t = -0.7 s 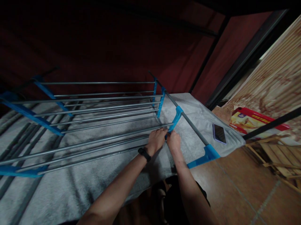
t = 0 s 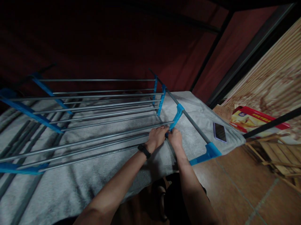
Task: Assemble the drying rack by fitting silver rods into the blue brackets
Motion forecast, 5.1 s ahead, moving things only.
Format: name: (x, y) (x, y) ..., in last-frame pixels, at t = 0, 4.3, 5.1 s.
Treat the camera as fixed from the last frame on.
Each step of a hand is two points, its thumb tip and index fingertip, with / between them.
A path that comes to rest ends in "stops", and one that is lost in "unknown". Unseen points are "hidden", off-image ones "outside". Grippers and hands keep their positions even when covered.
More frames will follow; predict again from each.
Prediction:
drying rack with silver rods and blue brackets: (113, 117) (112, 125) (116, 124)
left hand: (164, 133)/(169, 131) (164, 141)/(167, 140) (139, 165)/(144, 155)
right hand: (170, 132)/(170, 131) (167, 134)/(168, 135) (164, 138)/(168, 141)

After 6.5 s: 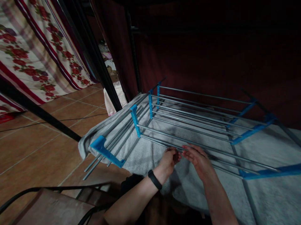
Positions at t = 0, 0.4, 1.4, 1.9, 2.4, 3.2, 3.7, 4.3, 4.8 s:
left hand: (177, 153)/(176, 150) (174, 148)/(173, 147) (174, 140)/(174, 146) (174, 140)/(175, 145) (173, 139)/(174, 144) (161, 136)/(164, 140) (137, 132)/(134, 130) (141, 132)/(141, 127) (143, 132)/(140, 126)
right hand: (189, 148)/(188, 145) (190, 144)/(188, 141) (192, 141)/(188, 140) (187, 145)/(186, 144) (182, 148)/(179, 144) (177, 147)/(176, 141) stops

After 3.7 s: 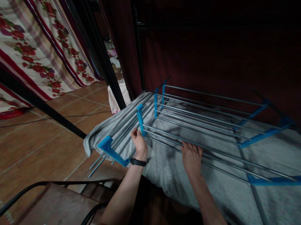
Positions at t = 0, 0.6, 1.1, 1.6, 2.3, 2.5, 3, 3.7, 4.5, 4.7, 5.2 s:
drying rack with silver rods and blue brackets: (193, 129) (193, 129) (193, 129) (192, 128) (192, 129) (192, 129) (193, 126) (194, 123) (193, 129) stops
left hand: (141, 132)/(139, 129) (146, 131)/(145, 127) (147, 132)/(144, 125) (147, 131)/(143, 125) (146, 130)/(143, 125) (146, 131)/(143, 125) (148, 128)/(146, 128) (149, 128)/(146, 128) (146, 126)/(143, 121) stops
right hand: (182, 147)/(181, 142) (182, 148)/(181, 143) (182, 147)/(181, 143) (181, 146)/(181, 144) (181, 146)/(180, 145) (181, 147)/(180, 145) (181, 146)/(180, 143) (182, 146)/(180, 145) (181, 145)/(179, 138) (180, 144)/(178, 138) (186, 140)/(183, 139)

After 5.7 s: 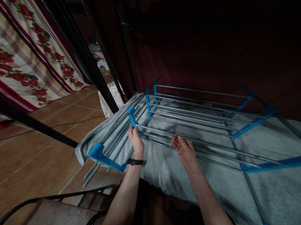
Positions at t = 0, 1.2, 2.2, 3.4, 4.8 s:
right hand: (179, 138)/(177, 136) (180, 137)/(178, 137) (181, 137)/(179, 138) (181, 138)/(178, 139) (189, 136)/(184, 136)

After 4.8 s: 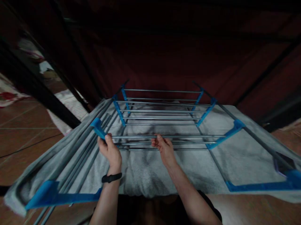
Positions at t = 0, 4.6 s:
left hand: (108, 137)/(108, 134) (133, 148)/(132, 138)
right hand: (159, 136)/(156, 137) (221, 143)/(218, 139)

